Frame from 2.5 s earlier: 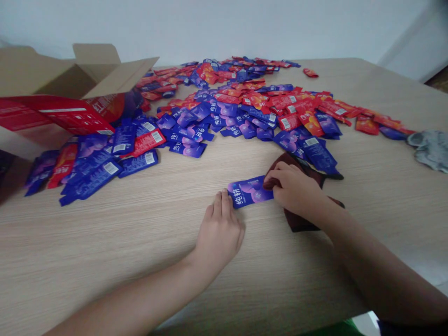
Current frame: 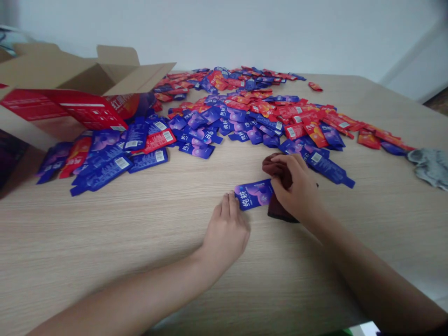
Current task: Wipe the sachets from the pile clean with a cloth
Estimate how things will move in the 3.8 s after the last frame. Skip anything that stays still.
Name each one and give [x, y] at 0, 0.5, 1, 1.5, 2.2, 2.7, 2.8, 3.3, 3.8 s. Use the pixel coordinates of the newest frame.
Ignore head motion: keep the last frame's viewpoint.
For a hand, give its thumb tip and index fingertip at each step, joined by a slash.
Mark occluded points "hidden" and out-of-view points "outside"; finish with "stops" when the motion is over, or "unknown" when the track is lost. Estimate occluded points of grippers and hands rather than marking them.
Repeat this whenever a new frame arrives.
brown cloth with black trim: [283, 189] [284, 191] [279, 197] [291, 195] [284, 201] [289, 205] [291, 206] [292, 202] [279, 217]
left hand: [240, 221]/[237, 201] [241, 222]/[237, 199] [241, 220]/[236, 201] [241, 222]/[237, 200] [243, 223]/[235, 204] [229, 211]/[230, 200] [232, 214]/[232, 200] [242, 219]/[238, 200] [239, 220]/[237, 201]
right hand: [275, 176]/[269, 163] [261, 182]/[261, 177] [259, 200]/[251, 189] [273, 185]/[269, 177] [270, 185]/[263, 172] [276, 187]/[268, 172] [279, 181]/[270, 170] [277, 185]/[266, 178] [260, 193]/[250, 189]

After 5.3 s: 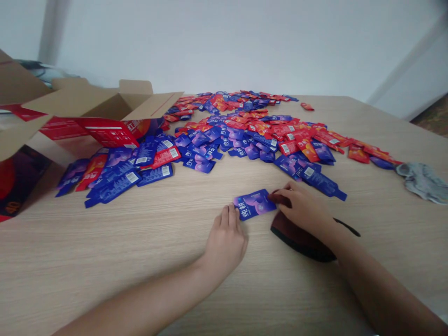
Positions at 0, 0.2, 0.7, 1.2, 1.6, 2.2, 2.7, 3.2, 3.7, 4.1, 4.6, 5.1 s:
brown cloth with black trim: [301, 229] [283, 230] [296, 232] [306, 228] [265, 215] [263, 216] [289, 214] [305, 222] [272, 220] [296, 223] [305, 226] [283, 225]
purple sachet with berry print: [255, 203] [250, 206] [254, 205] [256, 204] [244, 215] [242, 217] [254, 207] [256, 207] [243, 210] [257, 207] [257, 207] [250, 208]
right hand: [279, 202]/[273, 198] [264, 211]/[256, 203] [275, 207]/[264, 201] [286, 200]/[278, 195] [247, 210]/[239, 202] [248, 206]/[240, 198] [275, 198]/[263, 192] [283, 202]/[273, 199] [254, 215]/[246, 212] [279, 201]/[270, 196] [283, 205]/[275, 205] [267, 217]/[258, 218]

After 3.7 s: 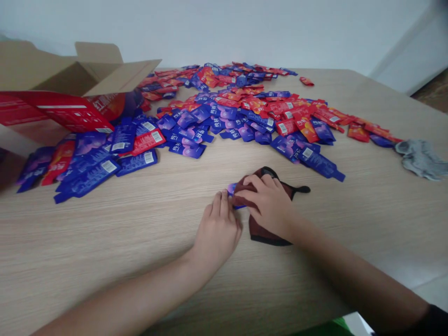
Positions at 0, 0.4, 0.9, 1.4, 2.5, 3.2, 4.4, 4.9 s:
brown cloth with black trim: [267, 205] [293, 207] [302, 209] [280, 210] [289, 207] [276, 203] [289, 207] [300, 218]
purple sachet with berry print: [237, 196] [251, 193] [252, 192] [245, 194] [251, 194] [246, 195] [250, 193] [252, 194]
right hand: [248, 201]/[241, 199] [276, 185]/[266, 180] [279, 189]/[270, 189] [262, 202]/[254, 204] [271, 179]/[262, 165] [253, 183]/[252, 174] [268, 185]/[260, 173] [275, 193]/[264, 180]

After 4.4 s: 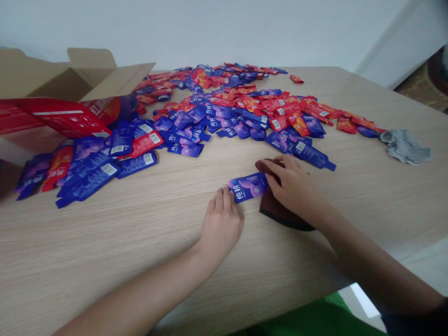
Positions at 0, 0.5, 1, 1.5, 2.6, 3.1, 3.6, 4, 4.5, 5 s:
brown cloth with black trim: [286, 197] [296, 207] [294, 211] [286, 213] [289, 220] [260, 194] [270, 201] [306, 203] [299, 208] [293, 213]
purple sachet with berry print: [249, 187] [250, 188] [250, 187] [248, 188] [250, 187] [238, 195] [243, 192] [254, 189] stops
right hand: [265, 178]/[257, 167] [272, 185]/[261, 174] [272, 191]/[261, 179] [266, 198]/[252, 186] [270, 205]/[254, 195] [242, 188]/[231, 182] [253, 182]/[241, 178] [283, 179]/[270, 176] [276, 187]/[262, 182] [272, 194]/[258, 185]

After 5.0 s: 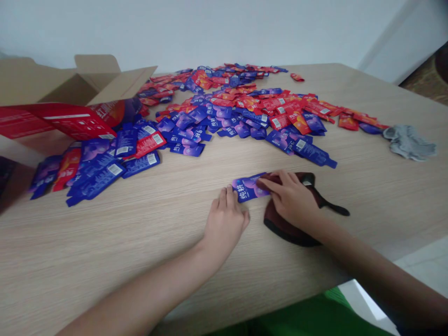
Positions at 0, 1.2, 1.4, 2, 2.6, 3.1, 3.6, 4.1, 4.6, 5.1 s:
brown cloth with black trim: [293, 210] [289, 205] [293, 200] [284, 200] [275, 201] [287, 199] [300, 208] [268, 196] [275, 196] [290, 199]
purple sachet with berry print: [252, 187] [251, 188] [251, 187] [250, 188] [246, 188] [250, 187] [251, 182] [242, 191] [246, 187] [251, 186]
right hand: [272, 192]/[258, 183] [269, 186]/[260, 177] [274, 175]/[264, 171] [269, 176]/[257, 170] [263, 182]/[251, 173] [272, 178]/[260, 172] [280, 189]/[269, 184] [251, 187]/[242, 180] [262, 176]/[249, 170] [275, 177]/[264, 171]

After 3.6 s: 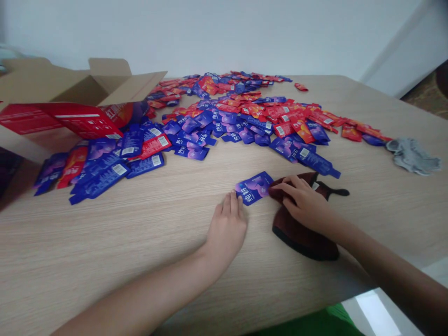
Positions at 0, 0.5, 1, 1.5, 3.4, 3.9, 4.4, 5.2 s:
brown cloth with black trim: [303, 217] [271, 202] [279, 203] [293, 207] [287, 212] [292, 212] [293, 214] [296, 215]
purple sachet with berry print: [255, 188] [245, 196] [249, 193] [255, 191] hidden hidden [130, 175] [130, 175]
right hand: [284, 196]/[272, 190] [254, 192]/[245, 185] [266, 182]/[253, 175] [279, 184]/[267, 177] [276, 196]/[263, 187] [278, 197]/[264, 189] stops

